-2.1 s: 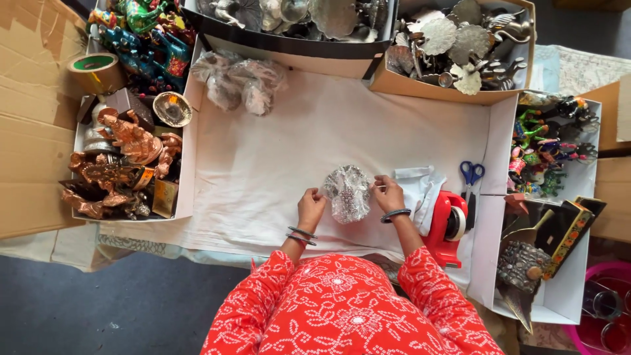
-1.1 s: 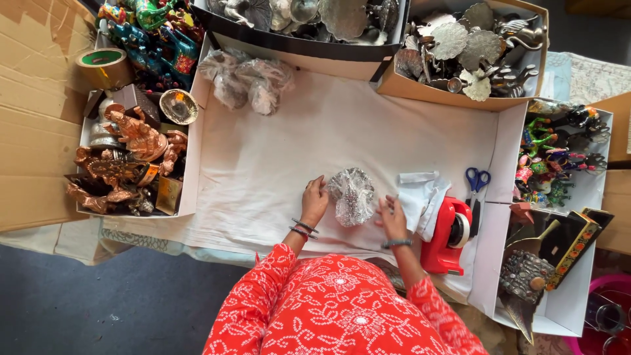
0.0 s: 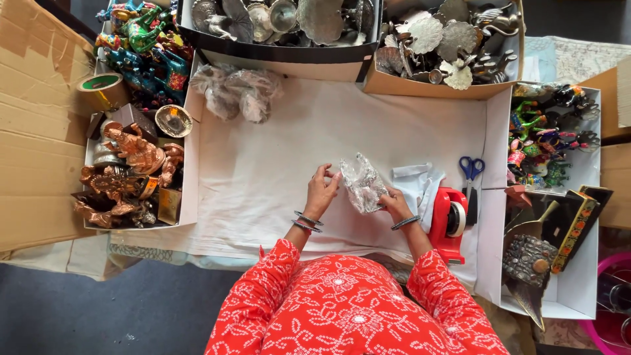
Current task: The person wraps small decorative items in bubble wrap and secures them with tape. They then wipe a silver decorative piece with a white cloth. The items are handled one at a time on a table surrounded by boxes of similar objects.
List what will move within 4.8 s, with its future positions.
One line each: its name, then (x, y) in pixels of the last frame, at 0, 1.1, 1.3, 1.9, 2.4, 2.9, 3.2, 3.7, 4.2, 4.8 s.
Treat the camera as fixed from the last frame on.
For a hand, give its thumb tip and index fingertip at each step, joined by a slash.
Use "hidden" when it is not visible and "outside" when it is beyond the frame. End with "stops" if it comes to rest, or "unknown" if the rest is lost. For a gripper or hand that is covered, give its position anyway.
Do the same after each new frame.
silver ornament in clear plastic wrap: (363, 183) (356, 189) (356, 189) (357, 187) (356, 187) (357, 185) (353, 182) (336, 171) (335, 168) (340, 172)
left hand: (340, 174)/(331, 164) (342, 194)/(338, 174) (347, 193)/(342, 174) (349, 193)/(342, 175) (346, 190)/(340, 173) (345, 189)/(346, 172) (341, 187)/(345, 165) (326, 172)/(308, 147) (327, 171)/(322, 176) (333, 170)/(323, 179)
right hand: (380, 198)/(372, 188) (361, 199)/(365, 198) (359, 202)/(362, 199) (366, 208)/(364, 197) (368, 202)/(371, 195) (364, 198)/(373, 174) (350, 195)/(364, 180) (333, 189)/(344, 171) (331, 187)/(344, 174) (432, 209)/(435, 205)

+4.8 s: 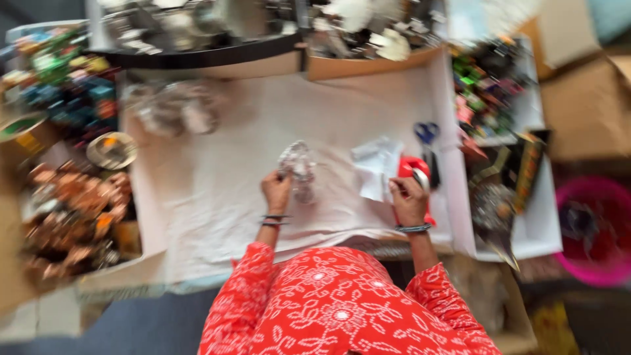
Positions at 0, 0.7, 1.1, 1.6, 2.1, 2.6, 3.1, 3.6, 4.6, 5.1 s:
silver ornament in clear plastic wrap: (299, 170) (309, 180) (312, 180) (311, 180) (305, 183) (302, 186) (302, 187) (302, 186) (306, 180) (305, 180)
left hand: (291, 170)/(284, 181) (300, 175)/(296, 177) (303, 175)/(298, 176) (301, 178)/(298, 177) (300, 177)/(295, 179) (296, 179)/(293, 179) stops
right hand: (391, 184)/(393, 179) (429, 208)/(432, 207) (432, 226)/(428, 228) (400, 212)/(400, 208) (311, 175)/(313, 177) (305, 183)/(300, 180) (303, 180)/(306, 181) (304, 175)/(302, 172) (310, 146)/(326, 137) (305, 162)/(302, 143)

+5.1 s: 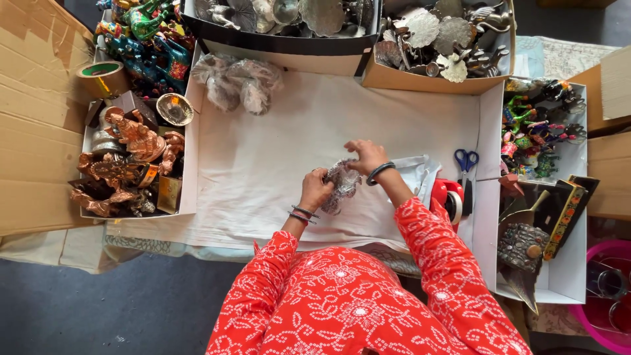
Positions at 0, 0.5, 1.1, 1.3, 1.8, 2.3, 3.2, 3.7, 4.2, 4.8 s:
left hand: (330, 182)/(329, 177) (342, 173)/(336, 171) (341, 173)/(337, 170) (340, 173)/(336, 171) (339, 170)/(333, 168) (335, 168)/(331, 166) (337, 170)/(334, 167) (335, 172)/(328, 168) stops
right hand: (346, 166)/(346, 147) (347, 172)/(349, 162) (354, 167)/(354, 161) (348, 172)/(354, 163) (403, 173)/(405, 166) (463, 246)/(465, 246) (458, 260)/(456, 261) (446, 244)/(449, 246) (345, 156)/(345, 158) (339, 167)/(333, 164)

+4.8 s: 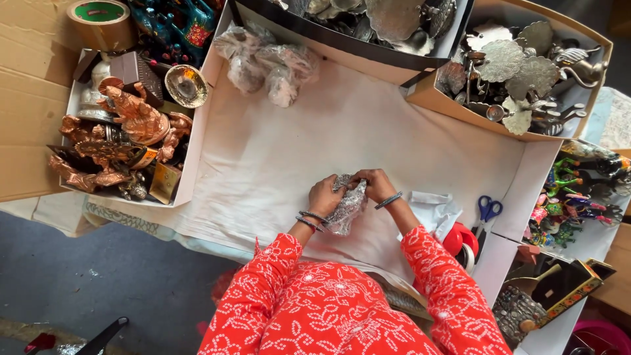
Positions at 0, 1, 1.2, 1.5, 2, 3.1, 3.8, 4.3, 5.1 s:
silver ornament in clear plastic wrap: (346, 202) (344, 201) (344, 195) (350, 197) (355, 200) (360, 206) (354, 202) (363, 207) (365, 197)
left hand: (347, 187)/(338, 184) (346, 183)/(339, 180) (339, 178)/(339, 177) (342, 182)/(346, 176) (339, 180)/(341, 173) (357, 219)/(362, 202) (364, 220)/(351, 210) (368, 219)/(365, 214) (343, 180)/(350, 179)
right hand: (356, 185)/(351, 180) (365, 186)/(372, 182) (385, 179)/(391, 178) (368, 216)/(371, 199) (363, 211)/(364, 207) (367, 223)/(363, 206) (363, 218)/(362, 202) (470, 287)/(472, 281) (378, 208)/(381, 205)

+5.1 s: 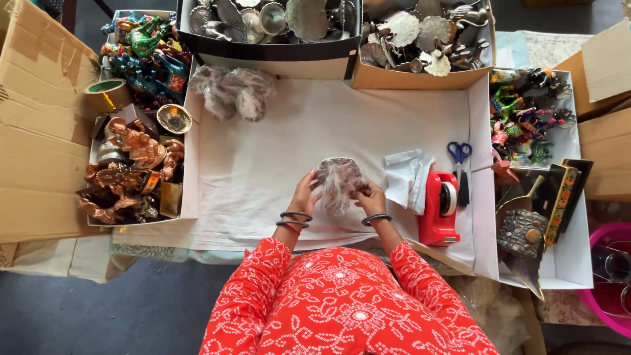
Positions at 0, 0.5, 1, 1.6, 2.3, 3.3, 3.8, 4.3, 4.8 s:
silver ornament in clear plastic wrap: (338, 183) (344, 175) (336, 168) (328, 150) (276, 82) (277, 79) (279, 76) (277, 73) (283, 75)
left hand: (312, 171)/(320, 171) (316, 166)/(325, 159) (296, 183)/(301, 179) (277, 197)/(283, 197) (275, 200)/(284, 204) (275, 201)/(283, 206) (276, 205)/(286, 209) (276, 204)/(286, 208) (270, 184)/(279, 185)
right hand: (354, 191)/(356, 188) (361, 176)/(361, 175) (363, 177)/(369, 161) (361, 144)/(357, 140) (304, 73)/(309, 77) (290, 114)/(301, 93) (286, 110)/(298, 92) (285, 108)/(295, 89) (306, 158)/(305, 141)

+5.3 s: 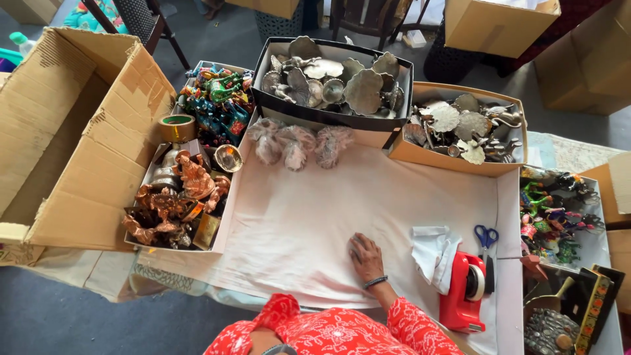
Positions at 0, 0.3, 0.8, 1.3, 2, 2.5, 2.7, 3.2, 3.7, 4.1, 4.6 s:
plastic-wrapped silver ornament bundle: (296, 147) (296, 147) (296, 147) (293, 153) (293, 158) (294, 156) (294, 156) (294, 157) (294, 158) (287, 159) (298, 158)
right hand: (352, 251)/(352, 238) (353, 255)/(353, 241) (355, 255)/(354, 243) (351, 254)/(350, 244) (298, 179)/(294, 166) (302, 174)/(300, 162) (301, 174)/(296, 160) (299, 178)/(300, 160) (296, 173)/(296, 166) (368, 241)/(368, 239) (493, 343)/(496, 340)

